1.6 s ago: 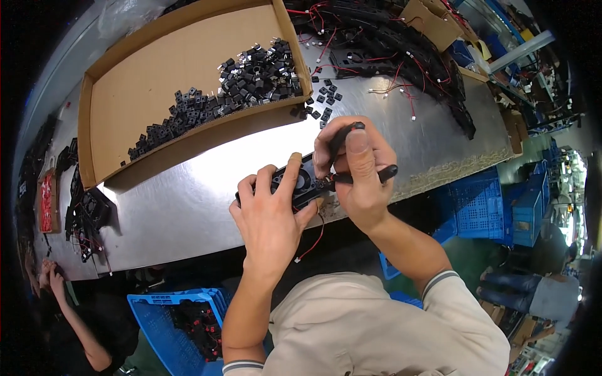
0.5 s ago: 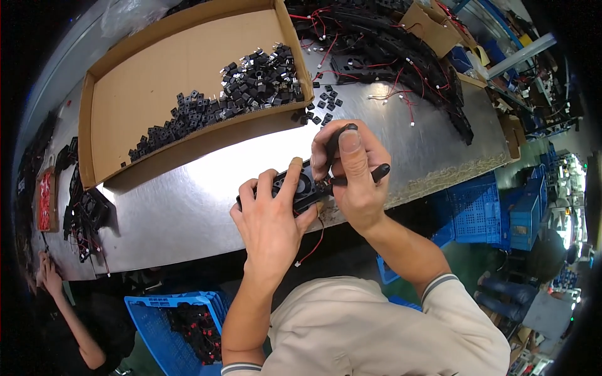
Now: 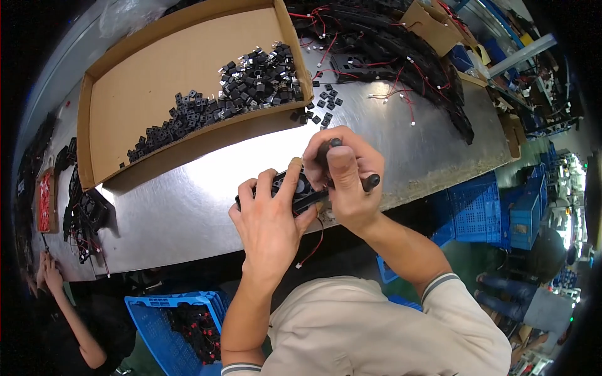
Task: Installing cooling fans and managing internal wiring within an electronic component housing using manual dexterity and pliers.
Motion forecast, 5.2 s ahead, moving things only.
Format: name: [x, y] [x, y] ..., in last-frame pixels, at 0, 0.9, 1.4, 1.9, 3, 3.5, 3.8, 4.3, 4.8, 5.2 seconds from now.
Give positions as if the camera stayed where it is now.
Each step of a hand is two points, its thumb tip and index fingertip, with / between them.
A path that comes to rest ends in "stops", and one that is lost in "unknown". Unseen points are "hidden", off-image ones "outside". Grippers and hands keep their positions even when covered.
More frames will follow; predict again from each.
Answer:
black-handled pliers: [337, 171] [377, 157] [359, 175] [363, 194] [372, 173] [359, 189] [348, 175] [366, 134] [394, 156] [404, 142]
black fan housing with red wires: [285, 189] [284, 186] [287, 191] [278, 189] [284, 191] [282, 190] [284, 189] [287, 189] [215, 224] hidden
right hand: [338, 147]/[310, 150] [386, 144]/[335, 144] [359, 153]/[329, 142] [382, 197]/[341, 182] [410, 142]/[364, 141] [385, 178]/[347, 163] [372, 142]/[335, 149] [408, 86]/[352, 95] [390, 169]/[390, 136] [370, 168]/[373, 137]

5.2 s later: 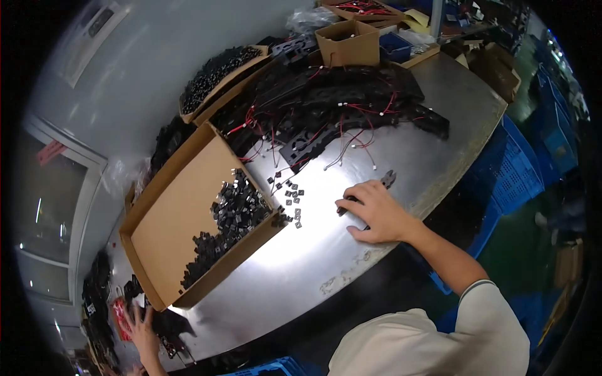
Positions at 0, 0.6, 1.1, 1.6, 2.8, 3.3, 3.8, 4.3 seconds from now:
black fan housing with red wires: [309, 145] [309, 145] [298, 147] [256, 287] [272, 312] [266, 313] [264, 301] [273, 302]
small black power socket: hidden hidden hidden hidden hidden [225, 193] [277, 282] [291, 290]
left hand: [155, 332]/[146, 307] [299, 164]/[285, 131] [296, 168]/[267, 142] [277, 301]/[255, 271] [292, 322]/[246, 293] [282, 318]/[245, 306] [285, 304]/[246, 289] [295, 314]/[258, 284]
right hand: [353, 228]/[341, 203] [298, 311]/[278, 311] [285, 274]/[250, 285] [292, 277]/[280, 265] [273, 302]/[259, 289] [223, 196]/[222, 189] [265, 283]/[259, 277] [299, 297]/[286, 287]

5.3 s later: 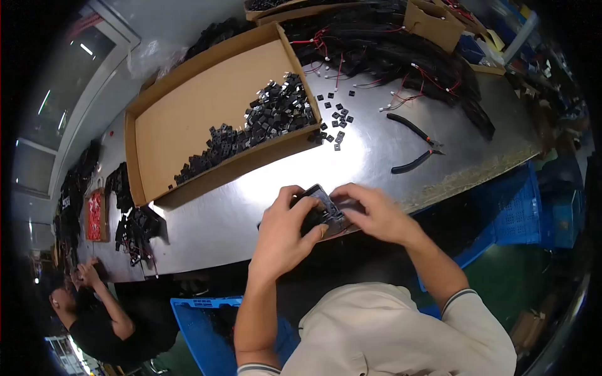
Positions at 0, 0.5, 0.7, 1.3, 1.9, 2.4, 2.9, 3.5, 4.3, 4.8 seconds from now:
black-handled pliers: [419, 147] [419, 147] [419, 147] [419, 147] [419, 147] [419, 147] [419, 147] [419, 147] [433, 154] [350, 182]
left hand: [317, 229]/[312, 205] [318, 223]/[303, 184] [322, 226]/[309, 186] [318, 229]/[310, 187] [319, 229]/[312, 185] [321, 229]/[312, 186] [318, 230]/[307, 196] [322, 227]/[311, 185] stops
right hand: [343, 208]/[335, 197] [334, 207]/[335, 201] [337, 209]/[338, 204] [339, 198]/[337, 191] [336, 211]/[335, 203] [339, 150]/[337, 141] [312, 201]/[307, 190] [335, 214]/[333, 204] [433, 159]/[423, 130] [421, 146]/[325, 172]

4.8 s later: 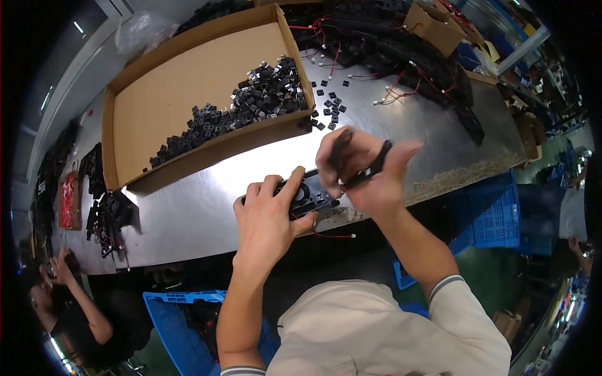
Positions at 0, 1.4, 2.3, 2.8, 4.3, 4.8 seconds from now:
black-handled pliers: [353, 171] hidden [332, 218] [360, 160] [338, 183] [326, 190]
left hand: [307, 218]/[299, 172] [310, 218]/[299, 174] [301, 217]/[311, 170] [308, 218]/[310, 173] unknown

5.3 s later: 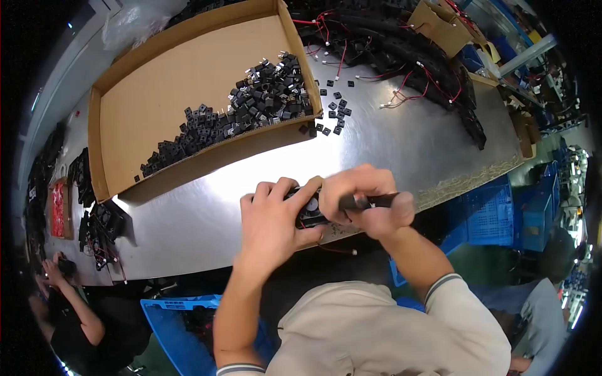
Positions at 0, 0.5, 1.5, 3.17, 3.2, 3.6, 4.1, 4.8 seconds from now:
black-handled pliers: [356, 202] [361, 227] [352, 201] [360, 216] [359, 217] [362, 214] [346, 212] [362, 158]
left hand: [312, 226]/[313, 177] [317, 230]/[329, 185] [311, 229]/[303, 183] [311, 224]/[297, 178] [311, 224]/[297, 178] [312, 228]/[300, 181] stops
right hand: [415, 195]/[328, 205] [380, 233]/[334, 250] [410, 177]/[326, 150] [426, 235]/[340, 180] [423, 237]/[339, 180] [434, 227]/[347, 173] [409, 212]/[327, 175] [435, 111]/[356, 106]

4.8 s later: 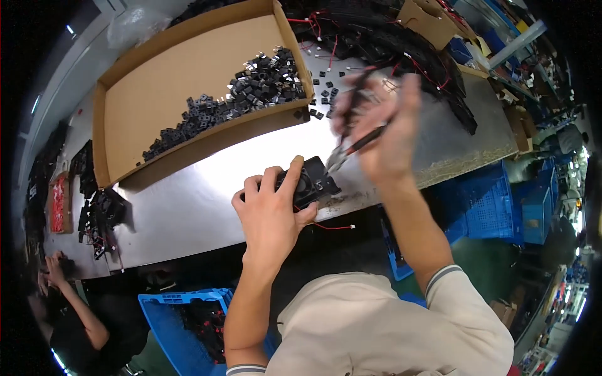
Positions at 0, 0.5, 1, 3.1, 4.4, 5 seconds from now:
black-handled pliers: [356, 132] [395, 149] [393, 164] [428, 127] stops
black fan housing with red wires: hidden hidden hidden hidden outside [254, 193]
left hand: [308, 208]/[300, 162] [306, 211]/[300, 164] [308, 214]/[298, 167] [214, 4]/outside [353, 2]/outside [266, 215]/[242, 192]
right hand: [419, 83]/[349, 86] [380, 161]/[383, 119] [444, 162]/[382, 119] [276, 281]/[252, 294] [311, 210]/[280, 195] [310, 185]/[298, 164]

